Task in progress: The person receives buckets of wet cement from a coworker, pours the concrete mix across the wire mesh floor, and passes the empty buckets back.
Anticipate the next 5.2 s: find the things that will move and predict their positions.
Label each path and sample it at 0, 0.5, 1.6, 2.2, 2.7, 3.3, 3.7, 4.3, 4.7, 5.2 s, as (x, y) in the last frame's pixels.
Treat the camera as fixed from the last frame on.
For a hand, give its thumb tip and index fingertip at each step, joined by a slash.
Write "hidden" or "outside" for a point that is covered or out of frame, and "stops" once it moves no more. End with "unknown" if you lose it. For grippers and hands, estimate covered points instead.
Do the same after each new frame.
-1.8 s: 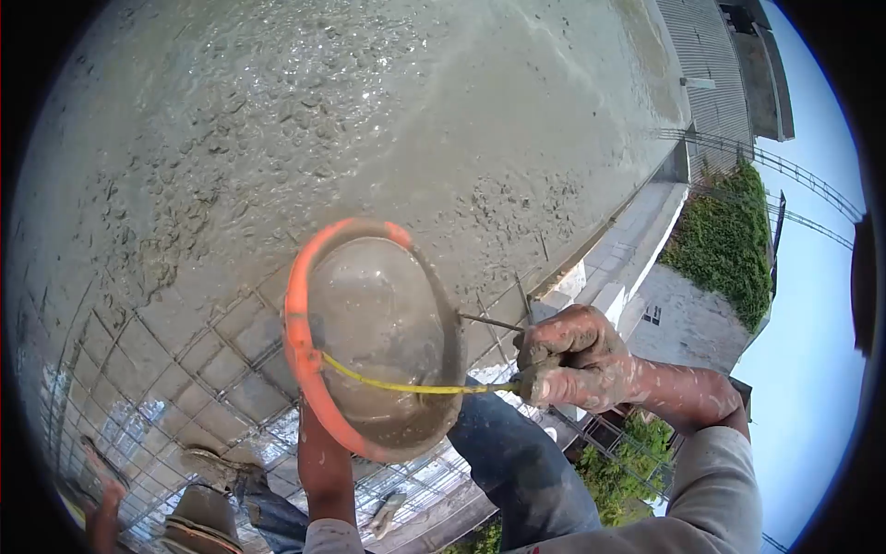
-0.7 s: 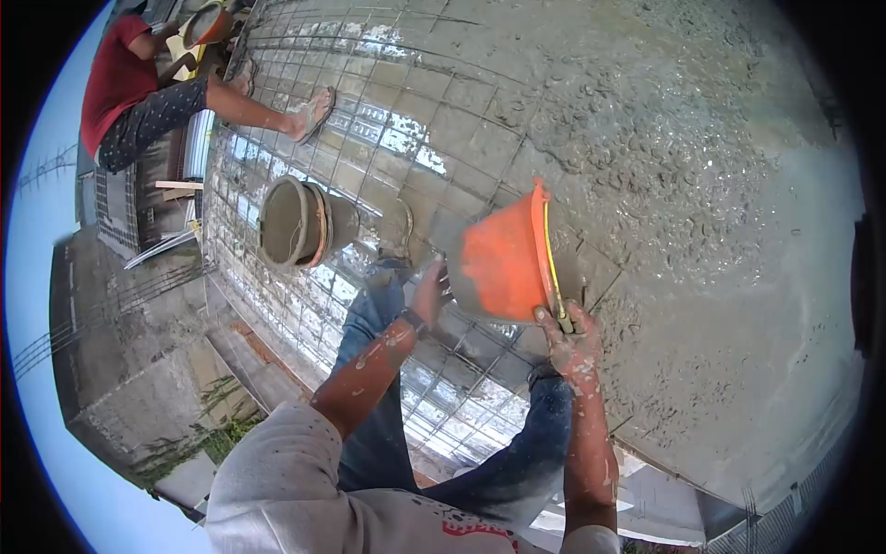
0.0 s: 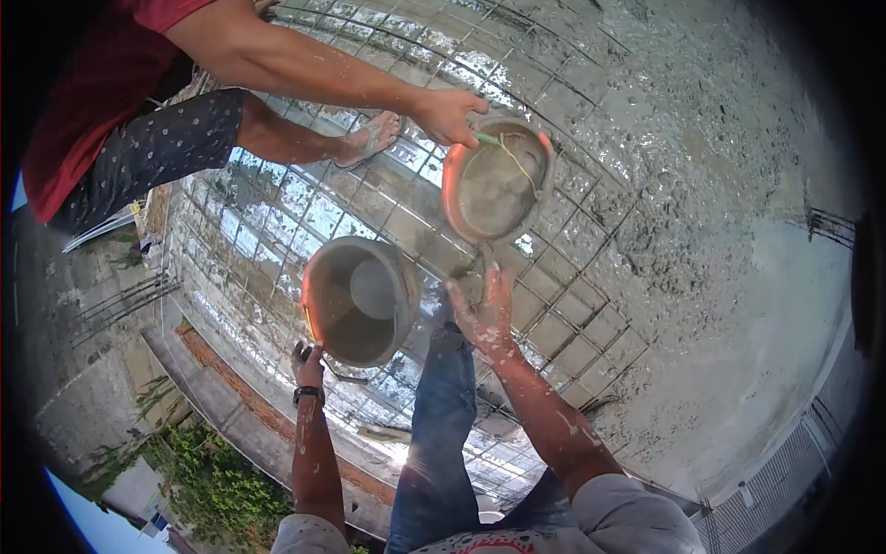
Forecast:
orange bucket with yellow handle: (497, 180) (568, 248) (597, 454) (630, 462) (403, 301) (356, 303) (349, 296) stops
orange bucket with yellow handle: hidden hidden hidden hidden hidden hidden outside (527, 152) (523, 268) (528, 401)
left hand: (319, 345)/(304, 343) (434, 305)/(432, 293) (620, 431)/(607, 433) (647, 445)/(639, 435) (329, 345)/(349, 322) (328, 338)/(302, 332) (374, 275)/(343, 255) (456, 228)/(469, 235) (452, 291)/(467, 294) (524, 341)/(524, 345)
right hand: (449, 286)/(486, 253) (536, 307)/(541, 289) (603, 492)/(595, 493) (658, 491)/(653, 484) (500, 401)/(505, 383) (383, 376)/(393, 342) (522, 180)/(538, 171) (514, 130)/(517, 113) (589, 354)/(581, 356) (585, 495)/(580, 497)

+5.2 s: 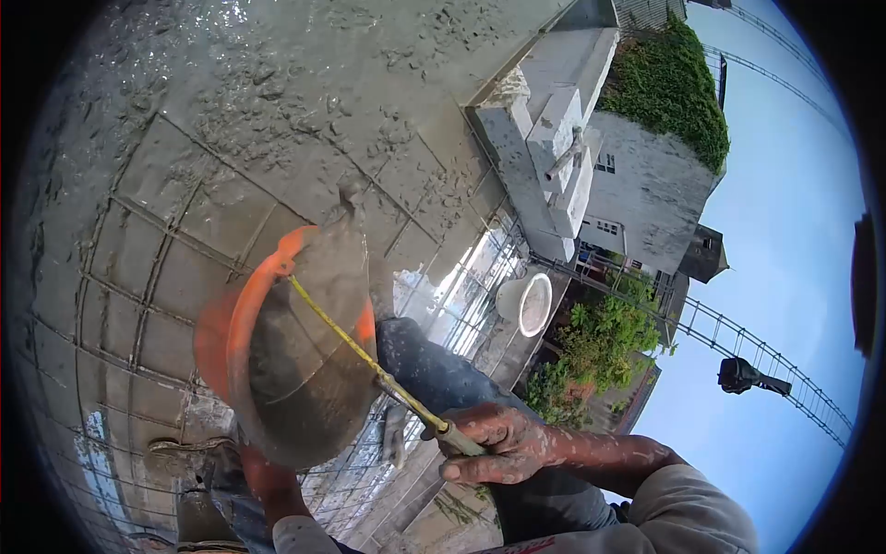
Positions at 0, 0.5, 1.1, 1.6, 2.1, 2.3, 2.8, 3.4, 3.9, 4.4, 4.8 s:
orange bucket with yellow handle: (291, 346) (473, 236) (441, 269) outside outside outside hidden hidden hidden hidden hidden
stack of nested buckets: (208, 526) (208, 526) (208, 526) (208, 526) (229, 539) (216, 529) outside outside outside outside outside
left hand: (184, 406)/(197, 385) (428, 220)/(415, 223) (402, 292)/(392, 270) outside outside outside outside outside outside outside outside
right hand: (452, 471)/(461, 467) (558, 247)/(547, 257) (548, 266)/(534, 260) unknown

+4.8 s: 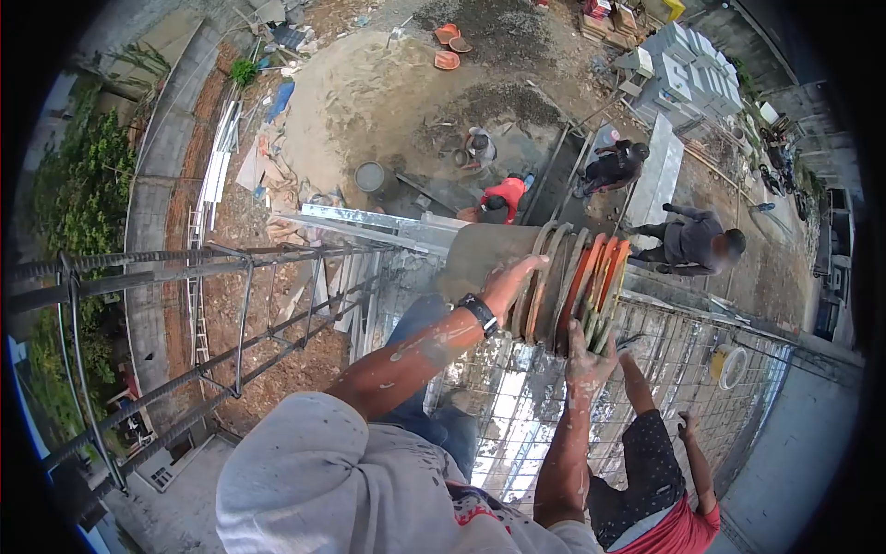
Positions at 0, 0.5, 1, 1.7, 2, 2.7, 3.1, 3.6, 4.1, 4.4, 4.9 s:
stack of nested buckets: (540, 284) (438, 81) (415, 146) (415, 146) (415, 146) hidden hidden hidden hidden hidden hidden
orange bucket with green grip: hidden hidden hidden hidden (547, 528) (547, 528) (547, 528) (547, 528) (530, 540) outside outside
left hand: (540, 258)/(542, 262) (370, 112)/(378, 111) (446, 288)/(437, 273) (471, 306)/(460, 290) (515, 409)/(507, 389) (526, 523)/(527, 510) (533, 496)/(532, 488) (543, 522)/(540, 517) (542, 536)/(535, 533) (513, 549)/(507, 547) outside
right hand: (575, 324)/(590, 316) (421, 106)/(457, 92) (499, 283)/(505, 285) (525, 351)/(522, 350) (518, 480)/(515, 476) outside (516, 551)/(513, 546) (573, 546)/(561, 542) outside outside outside

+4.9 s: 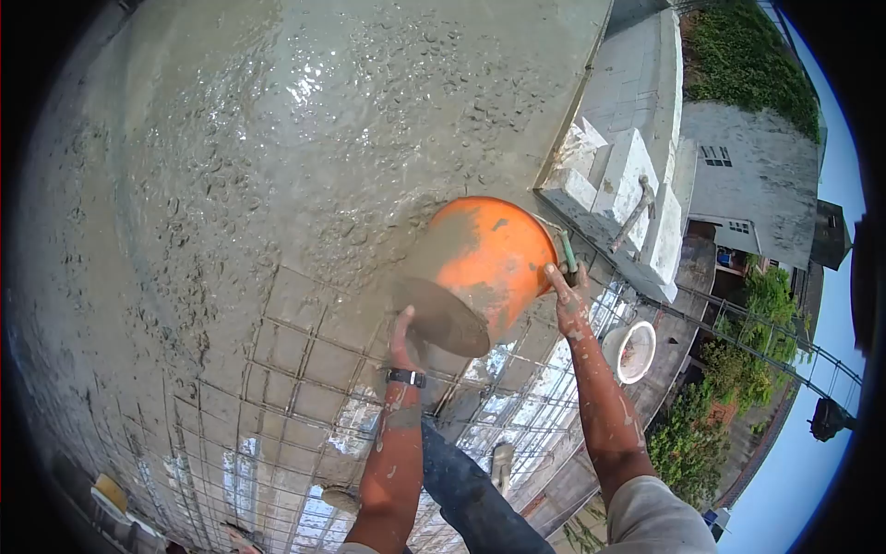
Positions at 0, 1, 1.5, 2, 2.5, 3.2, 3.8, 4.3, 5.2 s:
orange bucket with green grip: (473, 274) (269, 492) (294, 539) (341, 531) stops
steel wire mesh: (318, 374) (318, 374) (318, 374) (318, 374) (318, 374) (318, 374) (318, 374) (318, 374) (363, 318)
left hand: (405, 310)/(414, 298) outside/(239, 544) outside outside outside/(340, 552) outside outside (298, 430)/(284, 422) (299, 366)/(283, 380)
right hand: (552, 268)/(559, 265) outside/(223, 528) outside outside outside (433, 523)/(472, 474) outside/(474, 550) (421, 386)/(436, 379) (410, 370)/(424, 368)

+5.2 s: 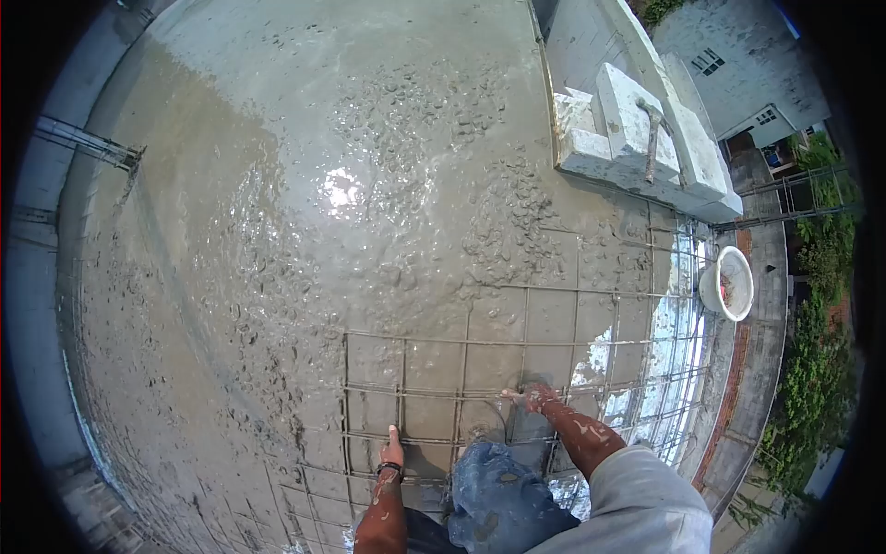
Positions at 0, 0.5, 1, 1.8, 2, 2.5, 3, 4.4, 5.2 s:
orange bucket with yellow handle: hidden hidden hidden hidden hidden outside outside outside (451, 432)
steel wire mesh: (457, 367) (448, 354) (462, 367) (465, 385) (470, 383) (396, 434) stops
left hand: (394, 424)/(384, 445) (393, 431)/(384, 450) (394, 430)/(384, 449) (395, 423)/(395, 441) (401, 423)/(395, 439) (383, 417)/(378, 404) (367, 540)/(365, 519) outside (463, 431)/(469, 439)
right hand: (507, 394)/(525, 389) (510, 398)/(526, 391) (507, 395)/(524, 391) (506, 389)/(524, 387) (507, 388)/(524, 386) (381, 337)/(388, 323) (420, 462)/(433, 433) outside (487, 446)/(489, 423)

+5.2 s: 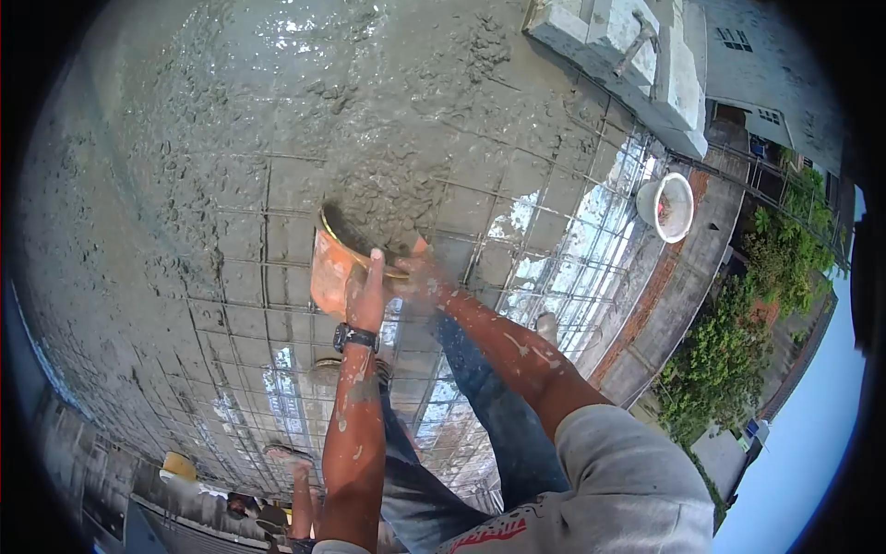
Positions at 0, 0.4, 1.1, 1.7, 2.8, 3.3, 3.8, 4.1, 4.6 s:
orange bucket with yellow handle: (363, 256) (473, 185) (275, 302) (273, 367) hidden (289, 381) (289, 381) (288, 374) (376, 514)
grey cement-coated bucket: hidden (209, 402) (209, 402) (209, 402) (237, 441) (415, 304) (465, 244) (502, 186) (496, 170)
left hand: (373, 251)/(380, 264) (342, 204)/(335, 193) (323, 404)/(337, 388) (222, 439)/(230, 436) (280, 496)/(272, 483) (438, 364)/(426, 352) (356, 391)/(371, 365) (319, 383)/(320, 371) (413, 505)/(408, 502)
right hand: (397, 275)/(401, 252) (538, 162)/(526, 163) (305, 295)/(304, 271) (311, 401)/(297, 393) (223, 529)/(220, 497) (362, 353)/(366, 325) (487, 217)/(500, 212) (550, 175)/(542, 178) (513, 173)/(501, 173)

